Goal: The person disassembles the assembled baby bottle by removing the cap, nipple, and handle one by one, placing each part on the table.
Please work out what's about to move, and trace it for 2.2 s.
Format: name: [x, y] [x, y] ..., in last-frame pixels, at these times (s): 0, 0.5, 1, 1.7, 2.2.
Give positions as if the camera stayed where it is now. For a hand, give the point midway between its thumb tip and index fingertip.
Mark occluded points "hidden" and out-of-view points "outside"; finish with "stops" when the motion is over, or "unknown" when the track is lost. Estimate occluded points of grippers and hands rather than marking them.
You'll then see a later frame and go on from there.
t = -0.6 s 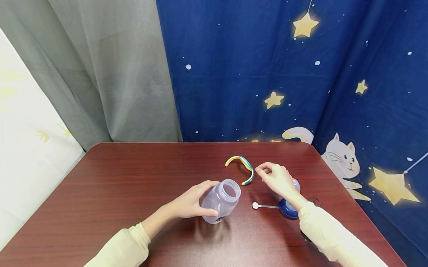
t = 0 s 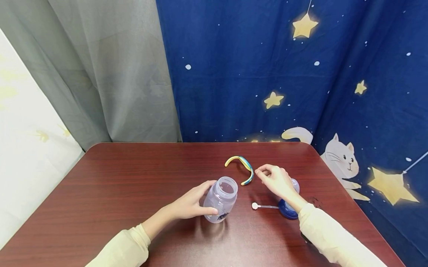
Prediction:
right hand: [253, 172] [252, 175] [249, 179] [249, 182] [248, 183]

